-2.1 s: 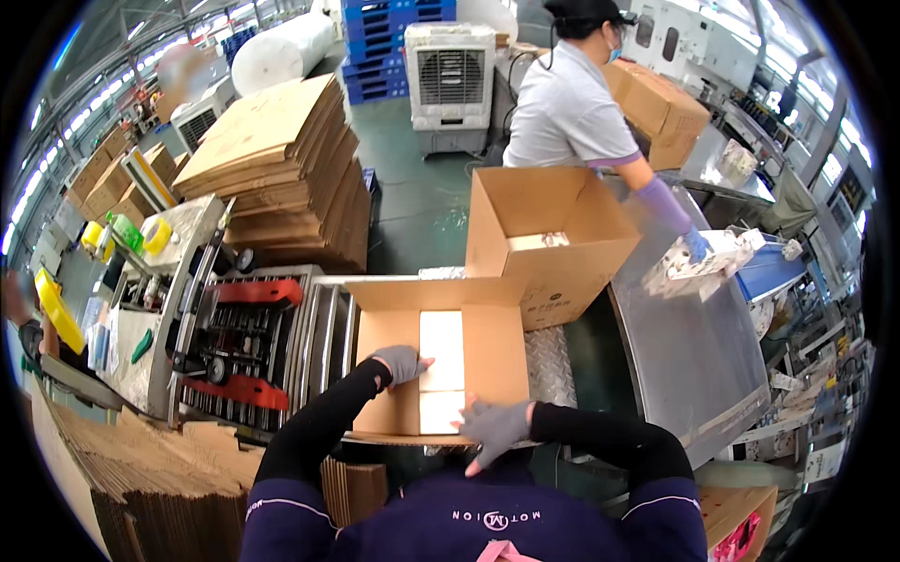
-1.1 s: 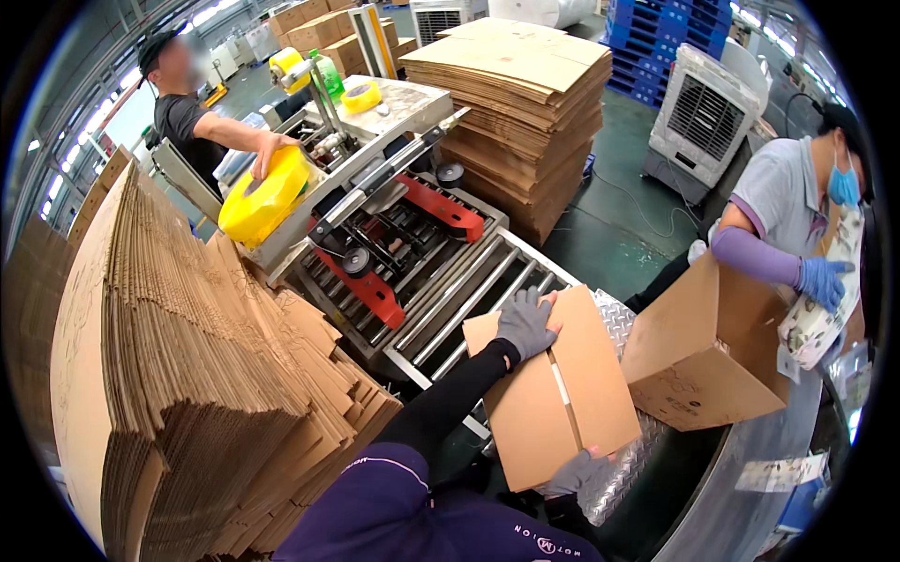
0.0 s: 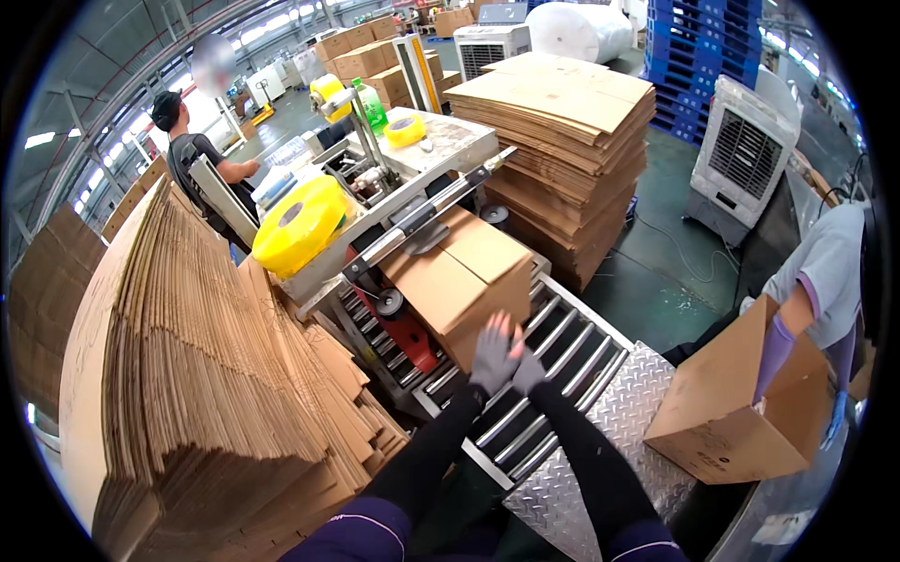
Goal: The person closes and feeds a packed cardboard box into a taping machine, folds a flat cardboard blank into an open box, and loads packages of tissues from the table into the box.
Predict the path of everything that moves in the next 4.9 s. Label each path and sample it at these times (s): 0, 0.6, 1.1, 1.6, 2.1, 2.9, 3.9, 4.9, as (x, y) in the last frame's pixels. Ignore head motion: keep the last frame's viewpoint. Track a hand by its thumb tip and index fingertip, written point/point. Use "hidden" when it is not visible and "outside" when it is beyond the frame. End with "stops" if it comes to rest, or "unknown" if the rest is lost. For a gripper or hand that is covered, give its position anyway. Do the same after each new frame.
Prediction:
packed cardboard box: (457, 281) (550, 441) (550, 441) hidden hidden hidden hidden hidden
folding cardboard box: (89, 351) (89, 351) (96, 344) (148, 502) hidden outside outside (684, 540)
left hand: (521, 344)/(507, 317) (490, 488)/(501, 473) (139, 381)/(129, 355) unknown
right hand: (503, 357)/(512, 332) outside outside outside unknown

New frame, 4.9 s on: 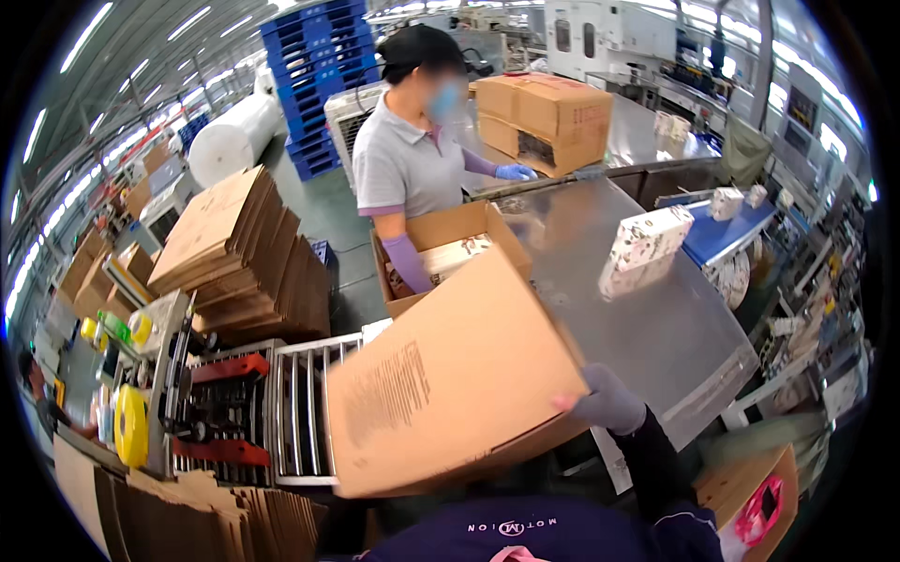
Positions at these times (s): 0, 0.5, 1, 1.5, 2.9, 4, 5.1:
folding cardboard box: (450, 379) (462, 400) (446, 410) (485, 387) (488, 396) (463, 409) (483, 371)
floral tissue package: hidden hidden (749, 202) (749, 202) (749, 202) (667, 225) (639, 292)
left hand: (341, 438)/(366, 429) (373, 416)/(352, 394) (356, 423)/(346, 405) (420, 396)/(402, 376) (436, 403)/(404, 365) (396, 411)/(380, 393) (616, 344)/(626, 305)
right hand: (559, 393)/(546, 388) (442, 460)/(435, 435) (531, 414)/(538, 390) (652, 415)/(673, 398) (655, 422)/(671, 404) (622, 235)/(628, 227) (651, 320)/(644, 308)

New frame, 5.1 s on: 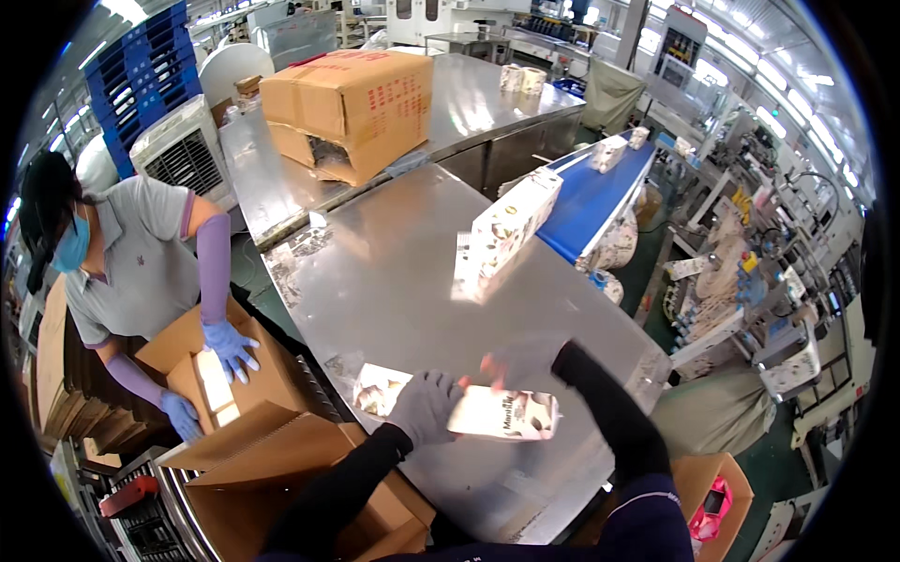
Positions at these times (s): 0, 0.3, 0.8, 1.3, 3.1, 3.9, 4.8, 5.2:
floral tissue package: (457, 405) (454, 395) (462, 417) (263, 541) (360, 513) (324, 513) stops
floral tissue package: (513, 225) (506, 235) (499, 322) (512, 394) (379, 525) (394, 519) hidden hidden
floral tissue package: (609, 152) (609, 152) (609, 152) (609, 152) (495, 322) (490, 426) (416, 492) (330, 559)
floral tissue package: hidden hidden (645, 155) (645, 155) (645, 155) (645, 155) (550, 322) (303, 407)
left hand: (456, 430)/(460, 375) (472, 428)/(479, 370) (453, 422)/(465, 389) (286, 542)/(255, 507) (342, 547)/(335, 543) (487, 451)/(498, 397) (399, 521)/(396, 483) (362, 560)/(350, 525)
right hand: (500, 390)/(492, 365) (472, 241)/(468, 224) (516, 342)/(529, 291) (546, 401)/(561, 372) (476, 336)/(502, 288) (540, 277)/(530, 253) (573, 372)/(592, 344) (396, 486)/(376, 434)

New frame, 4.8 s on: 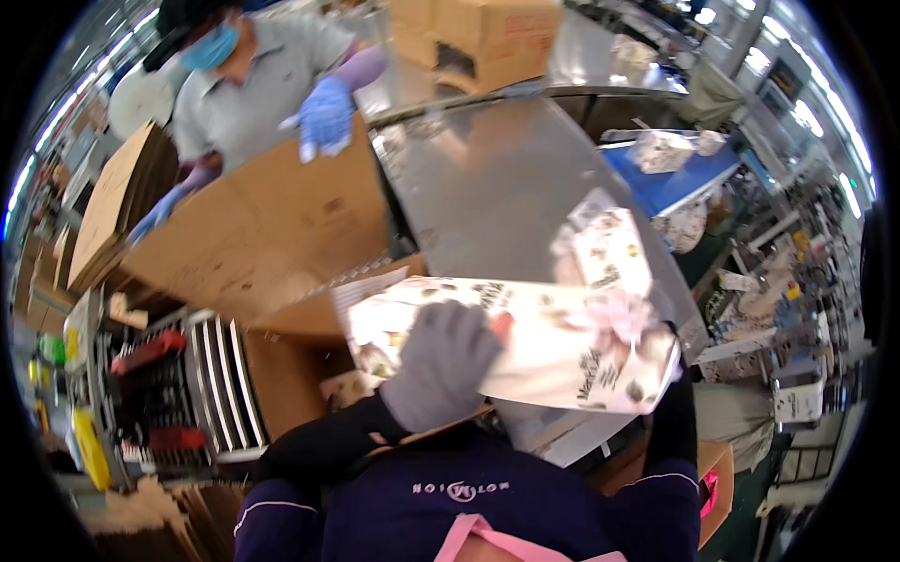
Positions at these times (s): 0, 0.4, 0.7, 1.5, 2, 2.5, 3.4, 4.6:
floral tissue package: (506, 341) (401, 417) (400, 413) (404, 408) (401, 401) (392, 410) (400, 415) hidden
floral tissue package: (612, 260) (400, 258) (372, 357) stops
floral tissue package: (661, 150) (661, 150) (661, 150) (661, 150) (661, 150) (661, 150) (661, 150) (538, 252)
floral tissue package: (709, 142) (709, 142) (709, 142) (709, 142) (709, 142) (709, 142) (709, 142) (589, 156)
left hand: (484, 368)/(504, 315) (390, 443)/(390, 403) (386, 444)/(391, 392) (346, 427)/(350, 392) (331, 391)/(330, 380) (339, 403)/(332, 384) (358, 419)/(347, 403) (517, 305)/(533, 258)
right hand: (626, 305)/(646, 286) (474, 346)/(475, 286) (401, 356)/(372, 326) (600, 376)/(623, 355) (637, 518)/(654, 518) (649, 515)/(648, 515) (403, 345)/(408, 351) (564, 167)/(562, 142)

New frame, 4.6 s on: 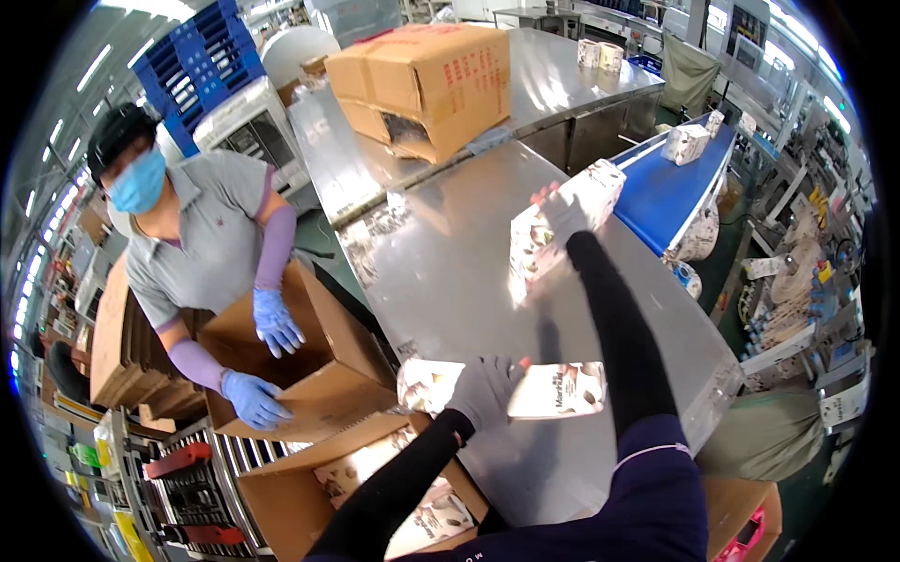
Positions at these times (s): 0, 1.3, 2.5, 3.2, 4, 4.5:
folding cardboard box: (366, 492) (366, 492) (263, 511) (247, 532) (185, 499) (169, 492)
floral tissue package: (503, 389) (389, 532) (289, 537) hidden hidden hidden
floral tissue package: (565, 218) (325, 482) (266, 484) hidden hidden hidden
left hand: (511, 411)/(521, 357) (372, 525)/(366, 507) (271, 505)/(266, 504) (244, 516)/(230, 503) (192, 483)/(181, 474) (185, 474)/(172, 466)
right hand: (546, 226)/(537, 196) (374, 476)/(343, 448) (314, 545)/(295, 502) (300, 505)/(308, 474) (227, 474)/(234, 455) (202, 461)/(211, 450)

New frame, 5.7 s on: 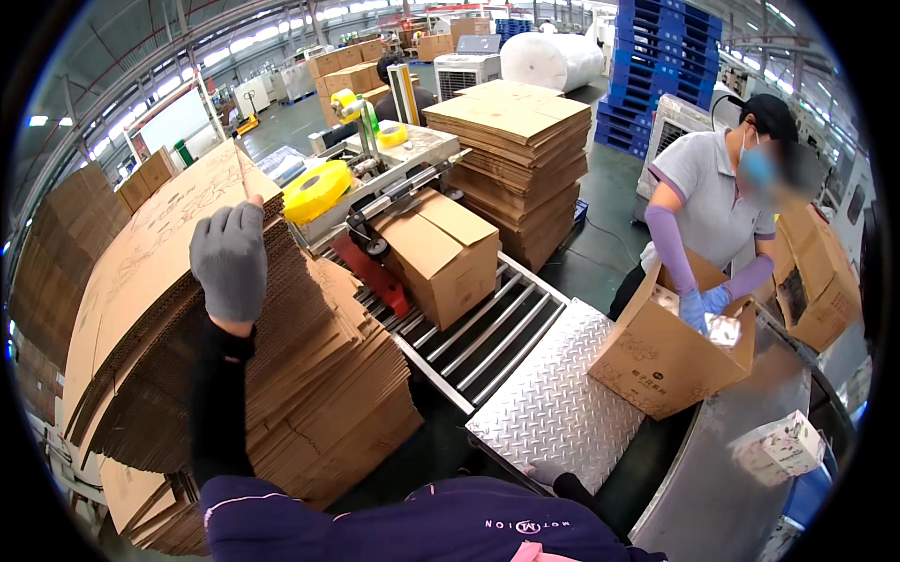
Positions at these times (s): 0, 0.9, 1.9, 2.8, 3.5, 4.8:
folding cardboard box: (436, 253) (430, 243) (365, 224) hidden hidden hidden
folding cardboard box: (155, 260) (162, 249) (162, 249) (509, 340) (583, 432) (614, 470)
left hand: (260, 214)/(258, 203) (466, 269)/(473, 251) (355, 298)/(309, 286) (605, 431)/(600, 426) (566, 383)/(548, 365) (619, 456)/(634, 430)
right hand: (523, 473)/(529, 464) (520, 479)/(529, 478) (534, 489)/(543, 480) (661, 468)/(674, 469) (693, 469)/(724, 446) (653, 505)/(667, 505)

